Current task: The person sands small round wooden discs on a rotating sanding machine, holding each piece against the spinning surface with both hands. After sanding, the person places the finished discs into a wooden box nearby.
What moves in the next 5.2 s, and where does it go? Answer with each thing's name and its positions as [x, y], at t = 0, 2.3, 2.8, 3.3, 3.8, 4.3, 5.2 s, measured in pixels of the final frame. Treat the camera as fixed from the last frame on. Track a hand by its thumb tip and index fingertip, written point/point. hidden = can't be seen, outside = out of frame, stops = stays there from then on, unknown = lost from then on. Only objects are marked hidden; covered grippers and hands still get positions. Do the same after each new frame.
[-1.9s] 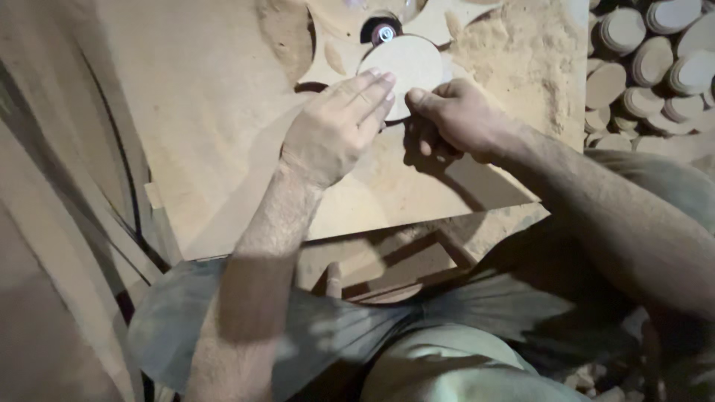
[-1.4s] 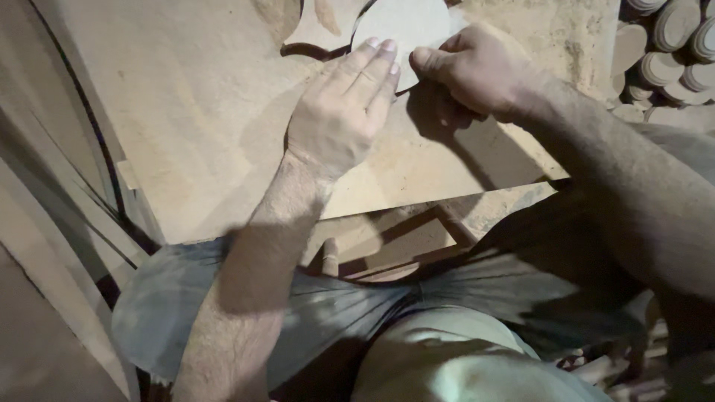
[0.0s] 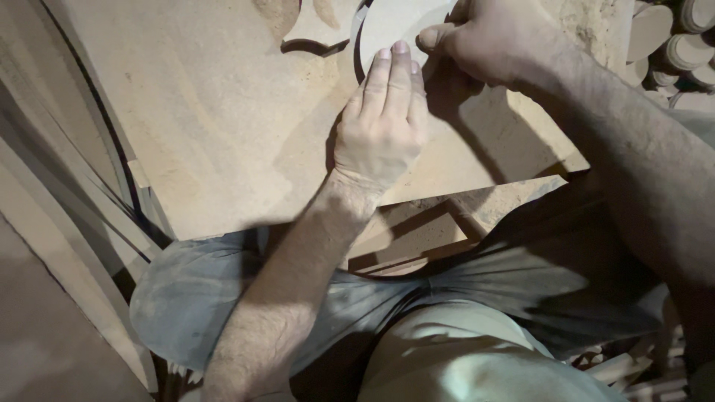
small oval wooden disc: [404, 33] [403, 56] [417, 31] [420, 30] [414, 26] [423, 28] [397, 25]
left hand: [408, 84]/[406, 58] [404, 94]/[415, 64] [400, 77]/[416, 52] [396, 77]/[416, 56] [408, 66]/[424, 47] [409, 63]/[426, 41] [400, 64]/[410, 42]
right hand: [427, 32]/[445, 60] [439, 42]/[455, 68] [416, 112]/[443, 28] [433, 91]/[439, 18] [453, 64]/[435, 12] [460, 76]/[440, 22] [440, 53]/[415, 27]

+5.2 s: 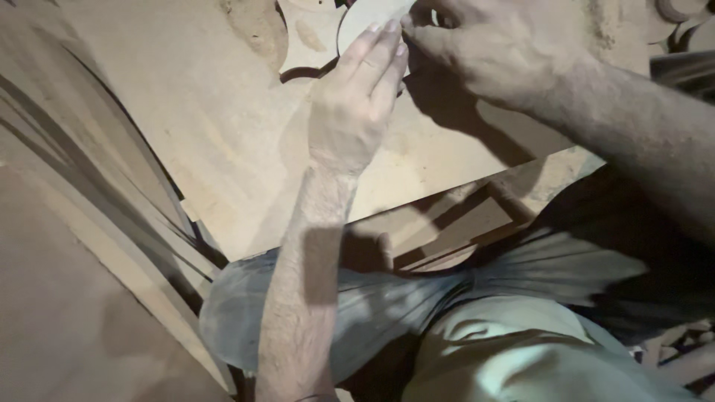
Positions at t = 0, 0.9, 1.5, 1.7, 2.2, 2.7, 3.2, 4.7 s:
small oval wooden disc: [385, 27] [384, 30] [369, 49] [369, 54] [374, 44] [374, 47] [377, 43] [390, 33]
left hand: [395, 64]/[399, 41] [378, 84]/[394, 53] [347, 104]/[362, 68] [354, 115]/[360, 72] [361, 104]/[366, 70] [347, 92]/[367, 66] [361, 91]/[380, 58] [372, 79]/[390, 48]
right hand: [435, 42]/[406, 23] [421, 95]/[417, 74] [413, 78]/[405, 61] [418, 69]/[403, 65] [423, 91]/[416, 55] [399, 93]/[405, 50] [409, 86]/[398, 20] [443, 61]/[400, 29]

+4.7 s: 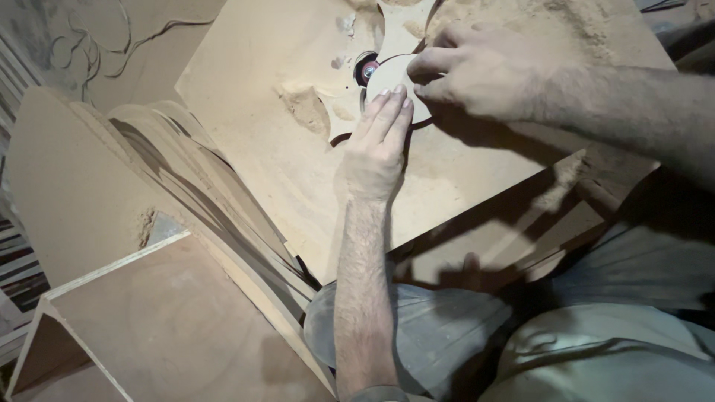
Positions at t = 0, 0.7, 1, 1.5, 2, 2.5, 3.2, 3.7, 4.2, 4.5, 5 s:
small oval wooden disc: [402, 90] [400, 89] [396, 90] [392, 100] [390, 105] [402, 146] [414, 136] [400, 97] [395, 108] [396, 104] [415, 88]
left hand: [400, 126]/[408, 100] [401, 124]/[404, 101] [417, 127]/[403, 101] [434, 126]/[406, 109] [409, 129]/[399, 104] [372, 165]/[367, 144] [409, 162]/[410, 138] [388, 142]/[393, 118] [390, 148]/[387, 124] [398, 148]/[389, 120] [391, 134]/[399, 108]
right hand: [447, 99]/[408, 86] [423, 119]/[411, 98] [421, 122]/[413, 103] [409, 86]/[398, 78] [407, 109]/[398, 88] [414, 131]/[402, 128] [414, 136]/[430, 165] [410, 93]/[439, 114] [403, 96]/[427, 102] [405, 101]/[421, 103] [438, 96]/[463, 96]

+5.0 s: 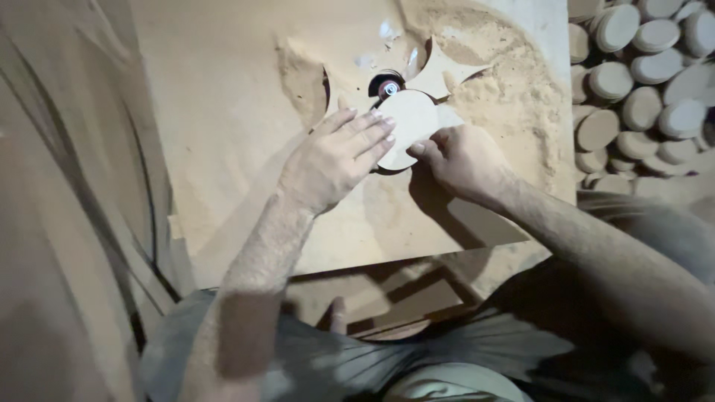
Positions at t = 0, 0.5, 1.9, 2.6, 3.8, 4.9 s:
small oval wooden disc: [404, 130] [408, 129] [414, 121] [416, 120] [405, 119] [403, 116]
left hand: [370, 157]/[390, 138] [379, 162]/[394, 141] [396, 153]/[406, 134] [407, 154]/[412, 136] [412, 150]/[412, 133] [402, 165]/[408, 143]
right hand: [415, 148]/[427, 160] [419, 142]/[440, 145] [425, 163]/[419, 121] [439, 158]/[417, 120] [453, 115]/[426, 110] [446, 142]/[426, 121]

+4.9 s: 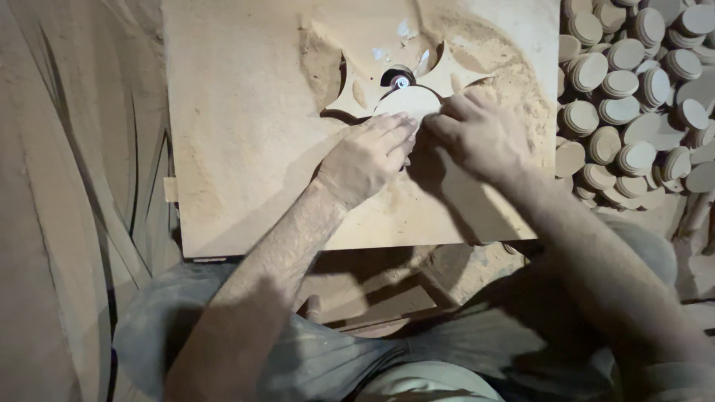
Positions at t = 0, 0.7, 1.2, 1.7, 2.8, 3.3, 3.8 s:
small oval wooden disc: [407, 113] [406, 121] [411, 119] [412, 119] [417, 116] [407, 115] [403, 127]
left hand: [402, 158]/[410, 138] [392, 153]/[404, 132] [403, 155]/[414, 132] [402, 158]/[408, 128] [410, 150]/[421, 135] [414, 153]/[414, 128] [383, 145]/[385, 118]
right hand: [443, 143]/[426, 121] [443, 151]/[414, 123] [446, 129]/[422, 118] [415, 161]/[423, 125] [436, 160]/[423, 129] [453, 122]/[449, 117] [451, 136]/[445, 116]

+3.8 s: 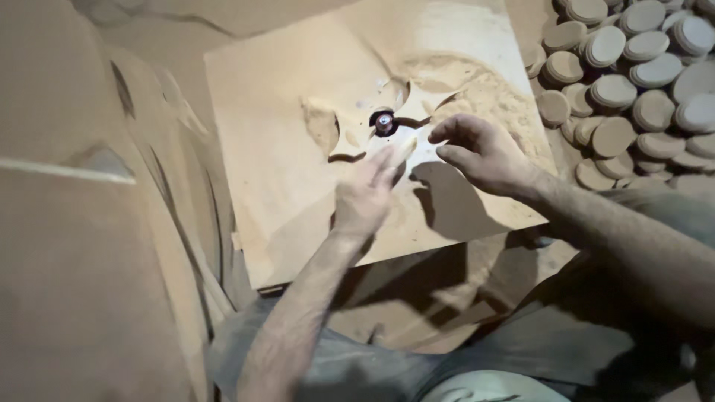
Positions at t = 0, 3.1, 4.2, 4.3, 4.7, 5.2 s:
larger oval wooden disc: hidden outside [424, 166] [423, 165] [422, 160] [417, 160]
left hand: [387, 172]/[384, 150] outside [412, 190]/[412, 174] [414, 189]/[413, 175] [408, 181]/[410, 168] [401, 179]/[405, 164]

